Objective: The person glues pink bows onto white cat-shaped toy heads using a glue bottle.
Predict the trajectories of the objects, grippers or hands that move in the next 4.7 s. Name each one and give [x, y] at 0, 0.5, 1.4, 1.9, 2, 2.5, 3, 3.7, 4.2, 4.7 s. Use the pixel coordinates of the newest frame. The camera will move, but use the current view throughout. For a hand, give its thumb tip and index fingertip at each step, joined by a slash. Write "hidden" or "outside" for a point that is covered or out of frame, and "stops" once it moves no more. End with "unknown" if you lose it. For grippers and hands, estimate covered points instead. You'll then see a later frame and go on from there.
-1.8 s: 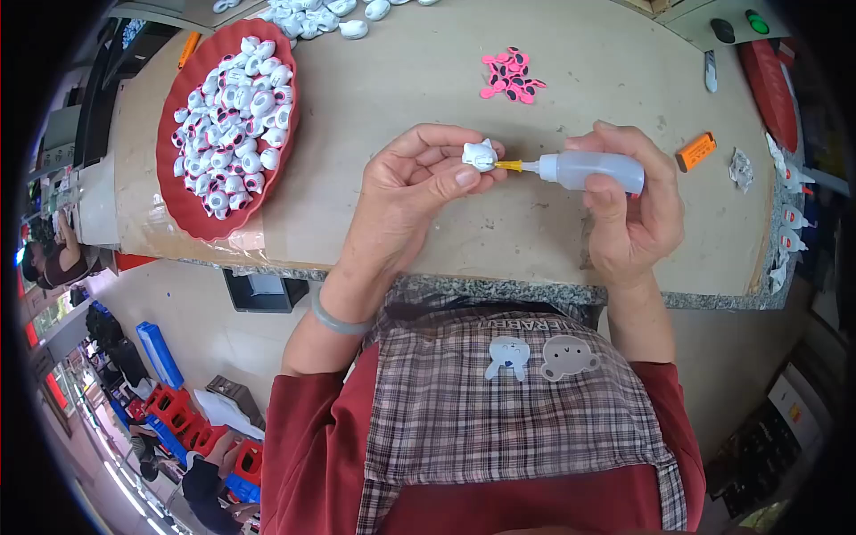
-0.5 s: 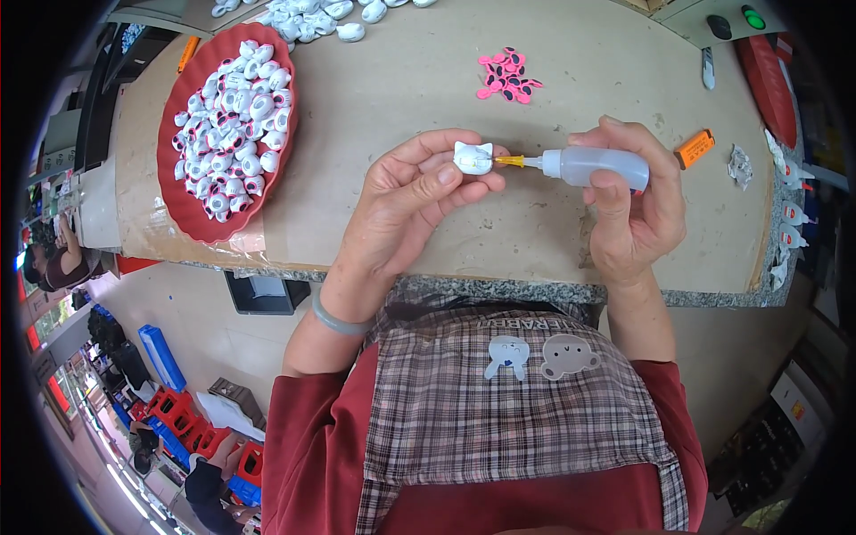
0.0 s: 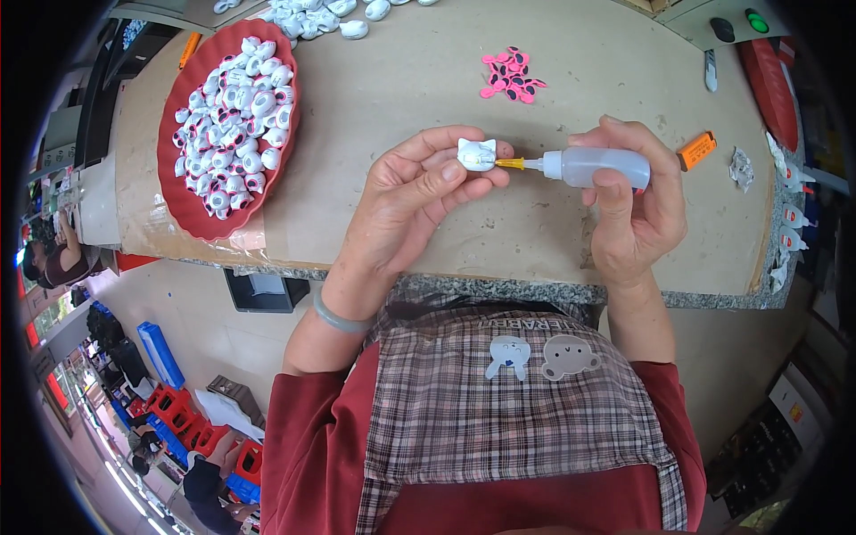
translucent glue bottle with yellow nozzle: [594, 167] [587, 167] [605, 110] [544, 89] [553, 91] [589, 103] [619, 155] [578, 178] [566, 196] [561, 196]
white cat-shaped toy head: [476, 154] [474, 156] [470, 160] [474, 164] [475, 163] [476, 163] [489, 164] [503, 177] [499, 177] [498, 183]
pink and black sunglasses-shaped bow: hidden hidden hidden hidden hidden hidden [550, 169] [512, 191] [505, 187] [503, 194]
right hand: [590, 168]/[609, 121] [586, 170]/[602, 120] [570, 111]/[575, 91] [536, 90]/[524, 72] [545, 95]/[531, 78] [575, 112]/[583, 102] [570, 167]/[571, 158] [528, 190]/[540, 175] [521, 189]/[541, 171] [517, 190]/[532, 168]

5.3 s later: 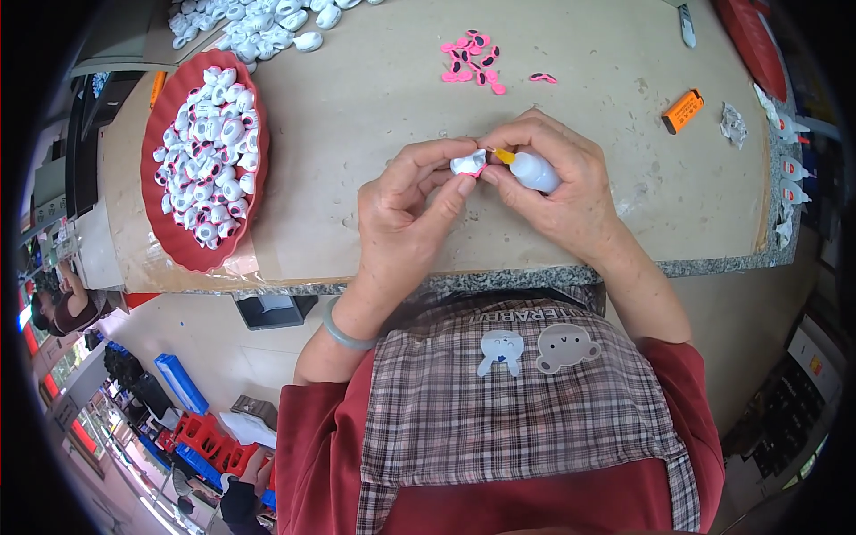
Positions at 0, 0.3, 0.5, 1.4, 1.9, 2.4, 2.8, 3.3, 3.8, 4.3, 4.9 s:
translucent glue bottle with yellow nozzle: [532, 171] [524, 175] [523, 175] [555, 161] [562, 166] [587, 161] [579, 144] [592, 143] [577, 155] stops
white cat-shaped toy head: [468, 165] [466, 170] [465, 170] [366, 143] hidden hidden hidden hidden hidden hidden hidden
white cat-shaped toy head: [308, 41] [308, 41] [308, 41] [308, 41] [308, 41] [391, 81] [434, 140] [456, 146] [461, 151] stops
pink and black sunglasses-shaped bow: [471, 175] [472, 180] [471, 180] [377, 158] hidden hidden hidden hidden hidden hidden hidden
left hand: [470, 181]/[468, 146] [469, 182]/[469, 156] [467, 182]/[467, 155] [363, 163]/[350, 130] [281, 53]/[273, 21] [382, 91]/[377, 68] [429, 157]/[437, 112] [446, 159]/[460, 121] [451, 162]/[466, 125] stops
right hand: [492, 173]/[496, 147] [491, 176]/[500, 156] [490, 177]/[497, 156] [508, 167]/[508, 141] [516, 171]/[514, 147] [548, 166]/[552, 127] [554, 159]/[558, 109] [590, 145]/[601, 84] [564, 163]/[590, 95] [558, 166]/[589, 100] [556, 174]/[585, 106]

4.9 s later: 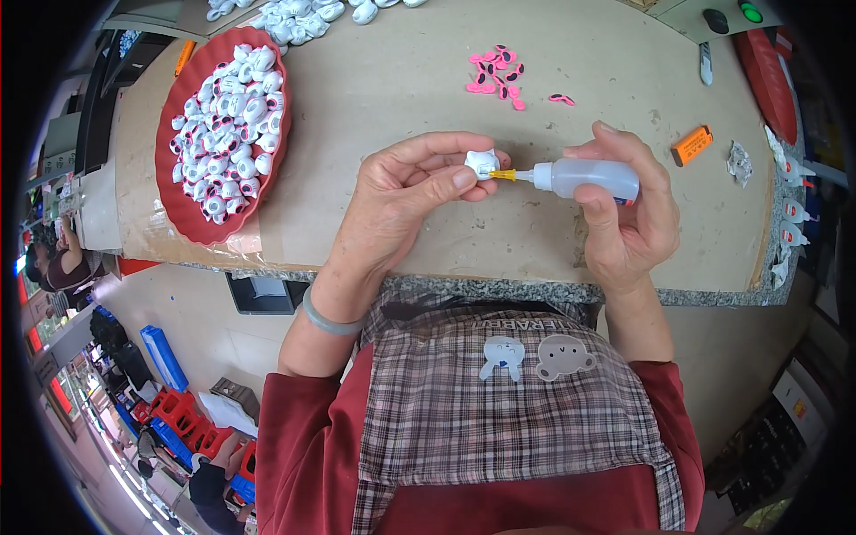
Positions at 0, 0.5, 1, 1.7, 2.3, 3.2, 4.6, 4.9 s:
translucent glue bottle with yellow nozzle: [584, 178] [591, 177] [585, 178] [595, 178] [586, 178] [586, 175] [627, 108] [589, 102]
left hand: [469, 170]/[486, 139] [465, 168]/[482, 139] [462, 166]/[481, 135] [454, 167]/[480, 141] [452, 165]/[476, 137] [454, 166]/[481, 137] [455, 172]/[479, 136] unknown
right hand: [566, 190]/[600, 130] [571, 186]/[610, 132] [568, 188]/[604, 132] [580, 187]/[613, 131] [571, 187]/[605, 132] [579, 181]/[606, 127] [585, 105]/[601, 104] [568, 98]/[576, 84]

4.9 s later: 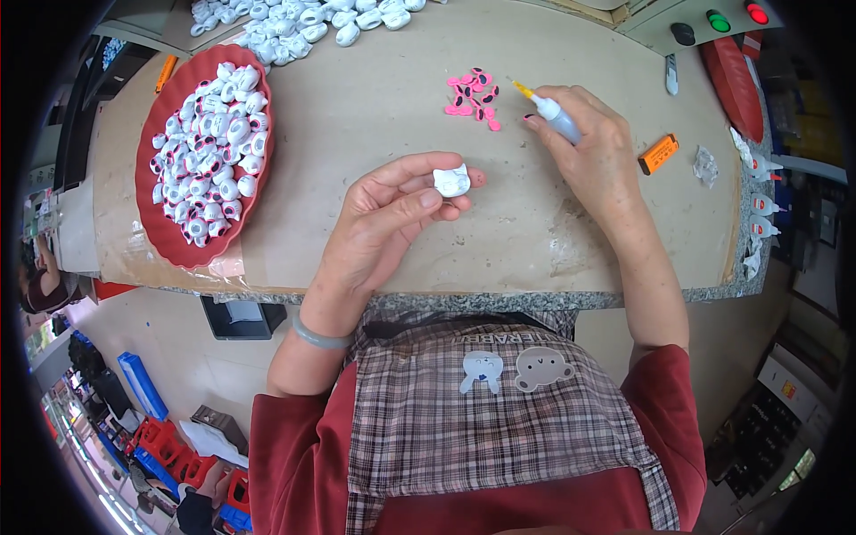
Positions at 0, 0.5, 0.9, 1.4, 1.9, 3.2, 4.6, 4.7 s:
translucent glue bottle with yellow nozzle: [559, 120] [593, 129] [555, 132] [566, 140] [539, 144] [543, 139] [549, 167] [549, 168]
white cat-shaped toy head: [451, 180] [451, 179] [451, 179] [449, 179] [402, 159] [383, 156] [467, 183] [468, 183]
pink and black sunglasses-shaped bow: [530, 116] [535, 125] [523, 124] [496, 141] [498, 144] [501, 143] [482, 199] [480, 199]
right hand: [539, 117]/[547, 103] [566, 130]/[564, 117] [534, 133]/[540, 122] [537, 139]/[543, 129] [523, 146]/[512, 132] [505, 144]/[508, 141] [503, 189]/[520, 170] [500, 191]/[520, 167]

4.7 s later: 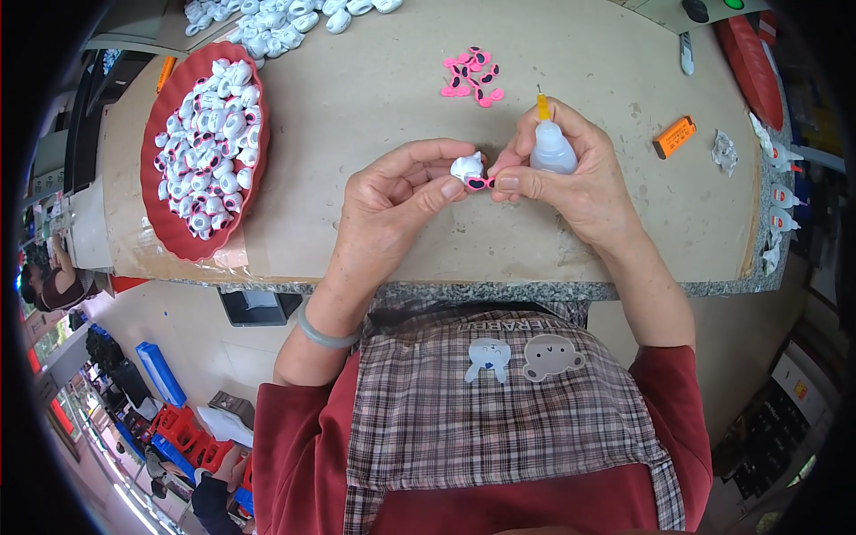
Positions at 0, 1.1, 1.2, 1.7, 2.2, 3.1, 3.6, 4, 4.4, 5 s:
translucent glue bottle with yellow nozzle: [552, 150] [516, 170] [513, 167] [520, 150] [546, 130] [547, 127] [549, 132] [561, 124] [584, 112] [585, 158]
white cat-shaped toy head: [467, 167] [458, 165] [457, 165] [455, 164] [434, 157] hidden hidden hidden hidden hidden
white cat-shaped toy head: [388, 4] [388, 4] [388, 4] [388, 4] [388, 4] [388, 4] [404, 62] [421, 125] [438, 141] [457, 157]
pink and black sunglasses-shaped bow: [480, 183] hidden hidden [460, 176] [428, 162] hidden hidden hidden hidden hidden
left hand: [460, 183]/[466, 145] [462, 179]/[461, 157] [461, 178]/[460, 156] [457, 175]/[458, 147] [403, 160]/[440, 126] [342, 26]/[340, 1] [404, 51]/[404, 36] [421, 137]/[421, 110] [426, 158]/[441, 120] [450, 176]/[454, 135]
right hand: [500, 175]/[521, 149] [476, 173]/[490, 152] [473, 175]/[486, 155] [475, 173]/[479, 150] [508, 138]/[498, 130] [512, 136]/[502, 130] [512, 142]/[503, 134] [557, 117]/[545, 101] [571, 117]/[583, 74] [587, 161]/[596, 97]

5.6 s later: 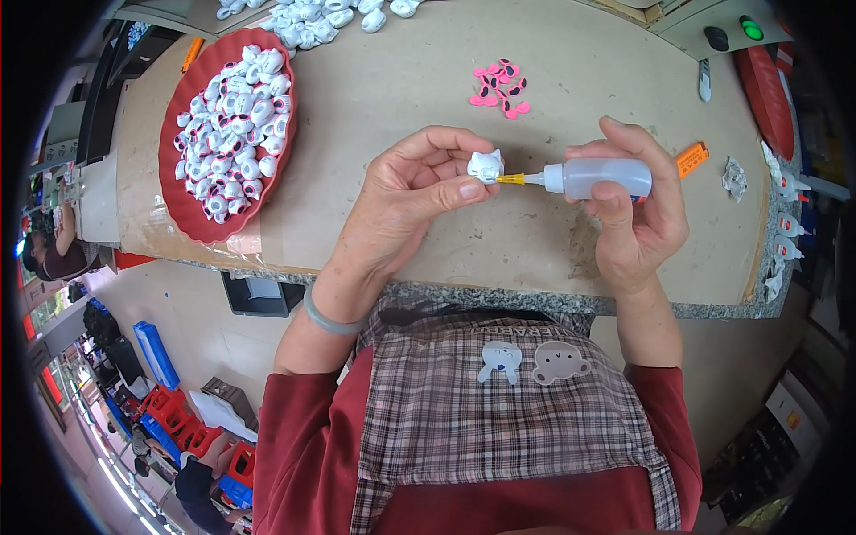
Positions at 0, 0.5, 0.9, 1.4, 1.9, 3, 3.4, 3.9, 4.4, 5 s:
translucent glue bottle with yellow nozzle: [597, 178] [600, 174] [602, 172] [592, 173] [605, 168] [603, 165] [600, 165] [599, 118] [539, 114] [568, 141]
white cat-shaped toy head: [486, 166] [489, 168] [487, 164] [484, 160] [487, 162] [483, 158] [482, 156] [460, 158] [440, 161] [455, 164]
pink and black sunglasses-shaped bow: [518, 111] [518, 111] [518, 111] [518, 111] [518, 111] [518, 111] [518, 111] [518, 111] [507, 109] [502, 148]
right hand: [595, 181]/[608, 121] [596, 179]/[613, 119] [611, 178]/[618, 116] [587, 176]/[602, 121] [617, 172]/[620, 110] [605, 165]/[616, 112] [598, 163]/[611, 113] [579, 123]/[592, 103] [520, 115]/[529, 96] [522, 154]/[526, 144]

